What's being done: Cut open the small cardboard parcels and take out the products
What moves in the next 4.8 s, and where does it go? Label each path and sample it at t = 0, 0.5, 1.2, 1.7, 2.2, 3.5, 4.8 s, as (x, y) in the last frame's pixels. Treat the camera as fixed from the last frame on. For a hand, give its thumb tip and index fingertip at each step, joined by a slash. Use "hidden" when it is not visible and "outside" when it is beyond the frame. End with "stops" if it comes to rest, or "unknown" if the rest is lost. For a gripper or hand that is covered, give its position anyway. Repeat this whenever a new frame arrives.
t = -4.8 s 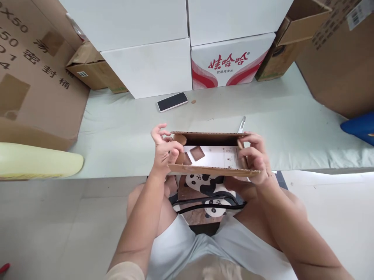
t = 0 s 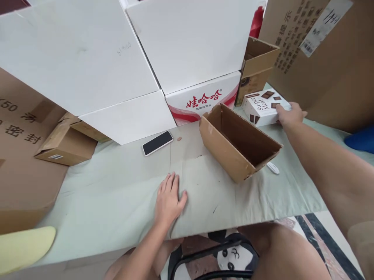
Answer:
brown cardboard parcel: (238, 143) (238, 143) (254, 148) (268, 115) (244, 91) stops
taped cardboard parcel with white label: (65, 143) (65, 143) (65, 143) (65, 143) (65, 143) (73, 147) (190, 172)
white utility knife: (272, 167) (272, 167) (272, 167) (272, 167) (272, 167) hidden (256, 155)
left hand: (182, 190)/(177, 176) (180, 191)/(177, 176) (183, 191)/(179, 176) (182, 192)/(179, 177) (182, 192)/(180, 177) (111, 186)/(113, 187) (158, 180)/(154, 165)

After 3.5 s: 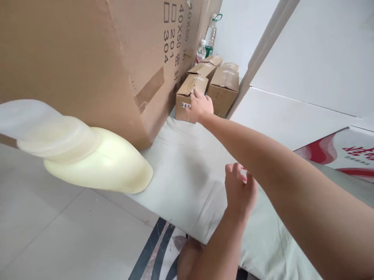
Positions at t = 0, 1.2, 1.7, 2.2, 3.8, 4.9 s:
taped cardboard parcel with white label: (191, 96) (363, 229) outside outside outside outside
left hand: (250, 170)/(249, 172) (362, 223)/(342, 194) outside/(371, 227) outside outside outside/(360, 279)
right hand: (188, 108)/(188, 95) outside outside unknown

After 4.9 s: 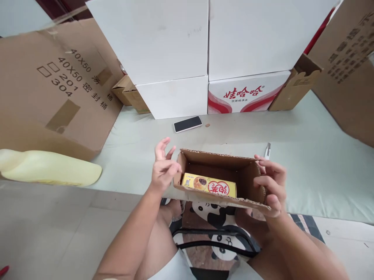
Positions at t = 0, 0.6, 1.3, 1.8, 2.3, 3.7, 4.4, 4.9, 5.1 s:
taped cardboard parcel with white label: (222, 180) (218, 179) (237, 160) (297, 139) stops
yellow cream puff box: (209, 187) (218, 188) (229, 108) (204, 156) (214, 158) (366, 134) (296, 105) (288, 95) (288, 95)
left hand: (177, 164)/(178, 175) (227, 198)/(245, 192) (224, 113)/(216, 83) (198, 154)/(185, 144) (204, 167)/(192, 165) (204, 175)/(206, 164) (200, 175)/(203, 164) (201, 175)/(204, 165) (204, 176)/(206, 165)
right hand: (271, 196)/(251, 190) (268, 194)/(252, 190) (247, 184)/(266, 169) (321, 174)/(349, 173) (231, 170)/(234, 165) outside (290, 111)/(298, 109) (313, 102)/(305, 103) (344, 135)/(339, 129)

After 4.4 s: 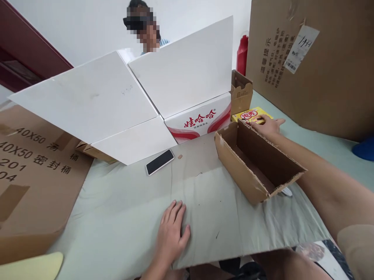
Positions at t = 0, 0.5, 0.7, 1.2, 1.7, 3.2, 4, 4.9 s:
taped cardboard parcel with white label: (257, 162) (257, 162) (257, 162) (289, 158) (258, 113) hidden (249, 112) (249, 112)
white utility knife: (286, 191) (286, 191) (286, 191) (286, 191) (286, 191) (286, 191) (286, 191) (256, 173)
yellow cream puff box: (252, 117) (241, 111) (241, 111) (241, 111) hidden hidden hidden hidden
narrow taped cardboard parcel: (80, 156) (80, 156) (80, 156) (80, 156) (80, 156) (82, 172) (89, 216) (179, 243)
left hand: (184, 224)/(186, 207) (185, 224)/(187, 208) (188, 225)/(189, 208) (188, 226)/(189, 209) (187, 224)/(188, 207) (83, 177)/(67, 177) (87, 239)/(63, 238) (161, 257)/(155, 228)
right hand: (250, 124)/(257, 120) (261, 116)/(255, 118) (290, 159)/(285, 151) (285, 170)/(317, 164) (263, 129)/(272, 120) (197, 219)/(199, 210) (209, 210)/(207, 202) (254, 185)/(257, 165)

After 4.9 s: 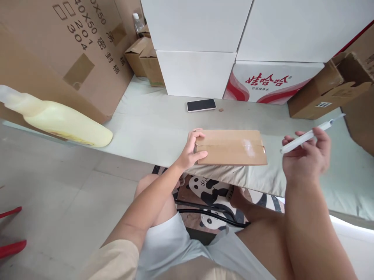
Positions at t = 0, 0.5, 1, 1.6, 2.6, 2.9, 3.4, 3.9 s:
white utility knife: (310, 135) (276, 154) (262, 162) (306, 143) (303, 147) (304, 146) (346, 154) hidden
narrow taped cardboard parcel: (230, 148) (229, 153) (226, 152) (241, 152) (255, 154) (257, 155) (259, 154) (240, 155)
left hand: (207, 153)/(203, 137) (211, 150)/(211, 143) (211, 151)/(212, 143) (206, 149)/(208, 138) (205, 148)/(205, 137) (206, 148)/(205, 137) (209, 147)/(206, 136) (205, 134)/(195, 135)
right hand: (299, 143)/(311, 131) (260, 149)/(259, 143) (237, 157)/(237, 153) (285, 140)/(296, 142) (283, 141)/(296, 143) (289, 137)/(299, 137) (321, 144)/(330, 146) (274, 150)/(270, 146)

